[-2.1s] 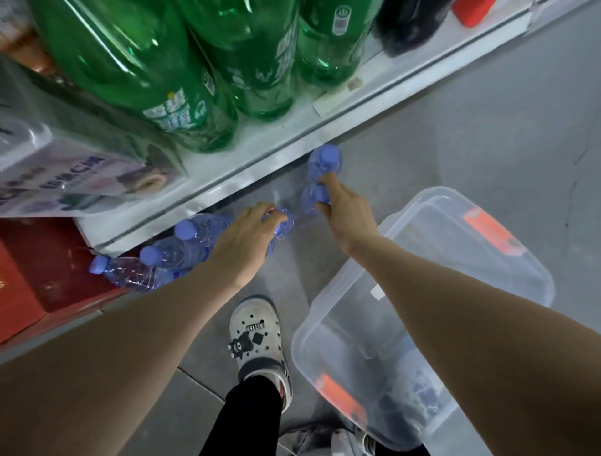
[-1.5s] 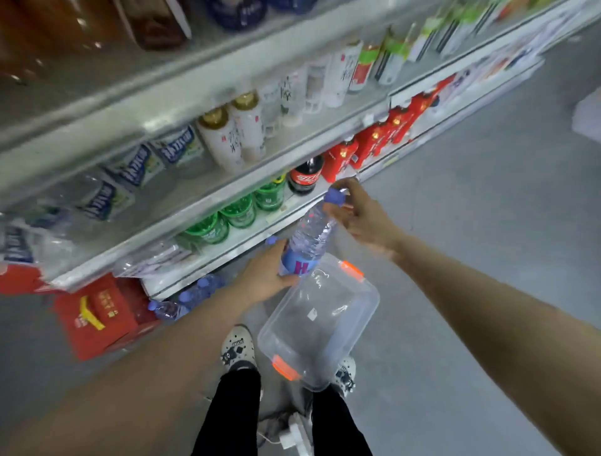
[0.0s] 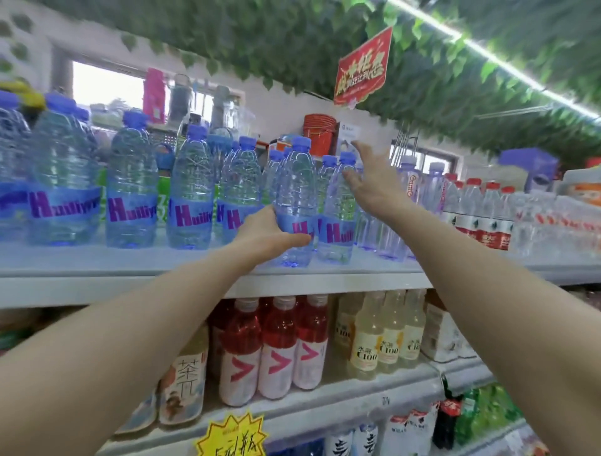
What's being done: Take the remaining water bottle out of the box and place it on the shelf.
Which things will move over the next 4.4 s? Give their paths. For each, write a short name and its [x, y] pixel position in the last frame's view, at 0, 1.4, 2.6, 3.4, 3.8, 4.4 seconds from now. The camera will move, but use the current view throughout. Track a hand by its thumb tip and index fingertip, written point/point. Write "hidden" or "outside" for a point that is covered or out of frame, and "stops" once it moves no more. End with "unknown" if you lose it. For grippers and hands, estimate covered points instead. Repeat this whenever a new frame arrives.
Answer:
left hand: [312, 238]/[288, 226] [304, 243]/[292, 228] outside outside outside outside
right hand: [345, 168]/[354, 140] [328, 181]/[349, 146] outside/[362, 439] outside outside outside

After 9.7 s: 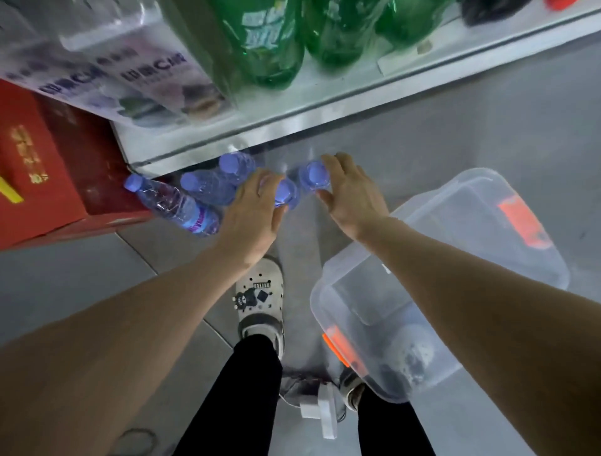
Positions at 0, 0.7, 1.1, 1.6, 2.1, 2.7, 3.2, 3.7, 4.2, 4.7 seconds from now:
blue-capped water bottle: [313, 176] [414, 183] hidden hidden hidden hidden hidden hidden hidden hidden
left hand: [280, 205]/[278, 179] [322, 233]/[312, 168] unknown
right hand: [320, 187]/[325, 156] [426, 162]/[438, 150] unknown

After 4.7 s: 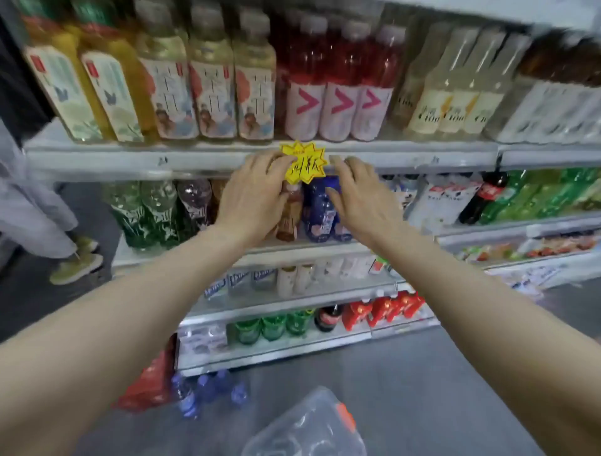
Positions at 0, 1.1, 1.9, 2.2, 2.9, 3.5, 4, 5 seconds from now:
blue-capped water bottle: [239, 393] [239, 393] [260, 386] [289, 346] [306, 197] outside outside outside
left hand: [282, 195]/[289, 158] [210, 402]/[220, 379] [240, 416]/[250, 388] [282, 385]/[280, 357] [319, 247]/[300, 212] outside outside outside
right hand: [330, 187]/[337, 159] [237, 398]/[243, 384] [267, 377]/[273, 371] [297, 321]/[306, 320] [316, 102]/[320, 104] outside outside outside

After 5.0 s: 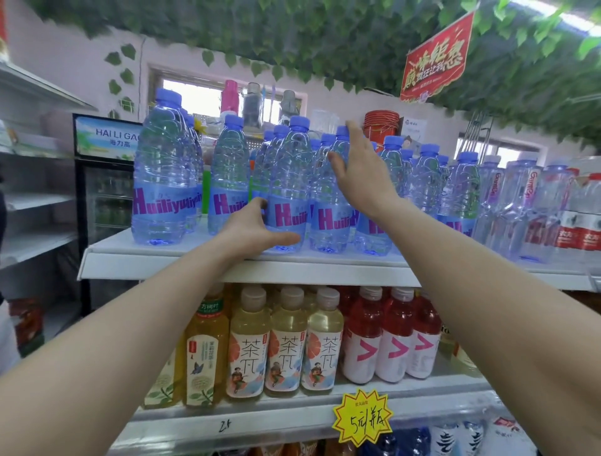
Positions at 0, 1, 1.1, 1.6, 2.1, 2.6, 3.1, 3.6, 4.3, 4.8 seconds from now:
blue-capped water bottle: outside outside outside outside outside outside outside outside outside [253, 168]
left hand: [300, 238]/[279, 211] [279, 295]/[260, 239] [266, 336]/[249, 279] outside outside outside outside outside outside [278, 221]/[249, 204]
right hand: [331, 151]/[348, 119] [352, 261]/[354, 217] [350, 300]/[351, 255] outside outside outside outside outside [355, 375]/[345, 345] [338, 146]/[340, 120]

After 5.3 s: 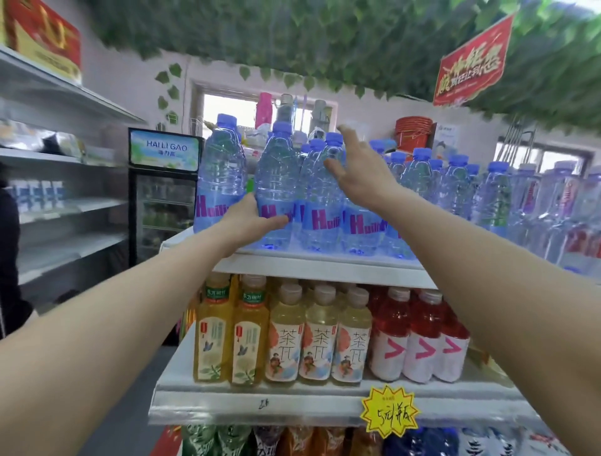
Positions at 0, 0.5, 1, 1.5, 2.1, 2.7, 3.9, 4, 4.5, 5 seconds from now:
left hand: [291, 218]/[272, 205] [288, 228]/[263, 206] [286, 228]/[260, 200] [329, 234]/[304, 188] [336, 237]/[300, 195] [328, 240]/[302, 197] [330, 263]/[327, 228] [334, 279]/[330, 243] outside/[267, 429] outside
right hand: [326, 158]/[338, 129] [312, 174]/[333, 130] [307, 174]/[331, 129] [360, 197]/[396, 165] [355, 211]/[397, 176] [382, 201]/[401, 174] [413, 246]/[428, 215] [417, 264]/[429, 232] [362, 441]/[363, 409] outside

